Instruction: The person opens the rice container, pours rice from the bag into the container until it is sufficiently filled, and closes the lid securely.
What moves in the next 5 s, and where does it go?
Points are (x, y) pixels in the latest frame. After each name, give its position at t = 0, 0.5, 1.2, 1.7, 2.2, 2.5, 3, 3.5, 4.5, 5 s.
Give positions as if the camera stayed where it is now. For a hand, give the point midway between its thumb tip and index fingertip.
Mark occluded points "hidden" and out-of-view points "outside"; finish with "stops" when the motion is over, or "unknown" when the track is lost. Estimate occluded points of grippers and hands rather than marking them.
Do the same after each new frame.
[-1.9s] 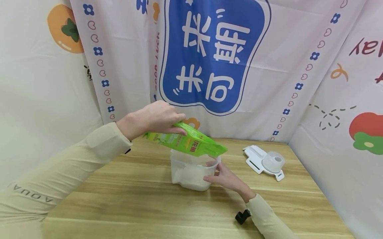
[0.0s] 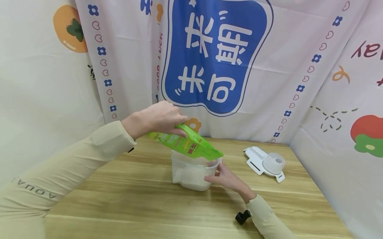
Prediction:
green rice bag: (186, 141) (186, 144) (186, 143) (185, 140) (185, 141) (185, 140) (183, 135) (178, 132) (158, 138) (151, 147)
left hand: (177, 133) (179, 135) (181, 133) (178, 129) (175, 132) (173, 130) (168, 127) (160, 127) (137, 140) (131, 149)

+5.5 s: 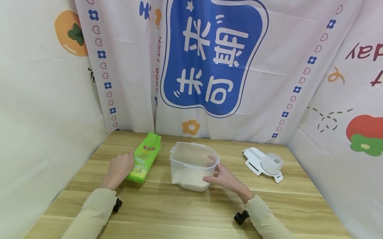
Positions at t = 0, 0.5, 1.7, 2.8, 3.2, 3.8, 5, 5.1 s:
green rice bag: (144, 158) (143, 164) (145, 166) (141, 163) stops
white lid with measuring cup: (264, 164) (264, 164) (264, 164) (264, 164) (264, 164) (264, 164) (256, 161) (256, 162)
left hand: (127, 159) (126, 162) (142, 158) (170, 152) (172, 154) (176, 156) stops
right hand: (200, 166) (200, 166) (205, 165) (224, 155) (231, 152) (241, 148) (252, 152) (253, 152)

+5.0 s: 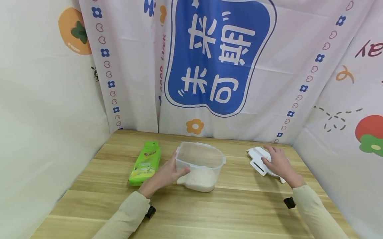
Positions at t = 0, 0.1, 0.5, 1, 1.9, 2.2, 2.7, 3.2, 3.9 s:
white lid with measuring cup: (264, 163) (264, 163) (265, 163) (267, 163) (267, 163) (267, 161) (267, 158) (263, 155) (248, 149)
right hand: (258, 152) (259, 152) (261, 152) (265, 154) (266, 153) (269, 151) (271, 149) (268, 146) (256, 139)

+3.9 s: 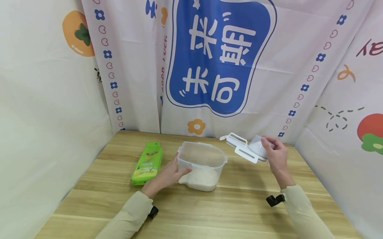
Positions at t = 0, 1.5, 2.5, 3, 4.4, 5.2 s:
clear plastic rice container: (202, 167) (202, 173) (203, 175) hidden (202, 175) (201, 176)
white lid with measuring cup: (249, 147) (209, 151) (204, 154) stops
right hand: (257, 138) (221, 140) (213, 145) (212, 146) (222, 152) (217, 160)

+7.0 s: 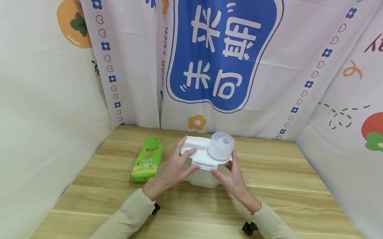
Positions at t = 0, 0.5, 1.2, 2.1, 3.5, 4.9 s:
left hand: (193, 158) (192, 159) (192, 159) (192, 159) (191, 158) (188, 150)
right hand: (215, 157) (214, 157) (215, 157) (214, 156) (225, 144) (218, 154)

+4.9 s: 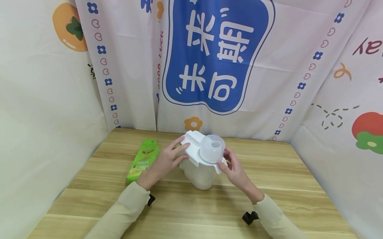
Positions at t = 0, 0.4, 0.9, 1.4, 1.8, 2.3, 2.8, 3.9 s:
left hand: (184, 151) (182, 150) (182, 152) (194, 162) (197, 164) (197, 161) stops
right hand: (214, 155) (211, 158) (209, 161) stops

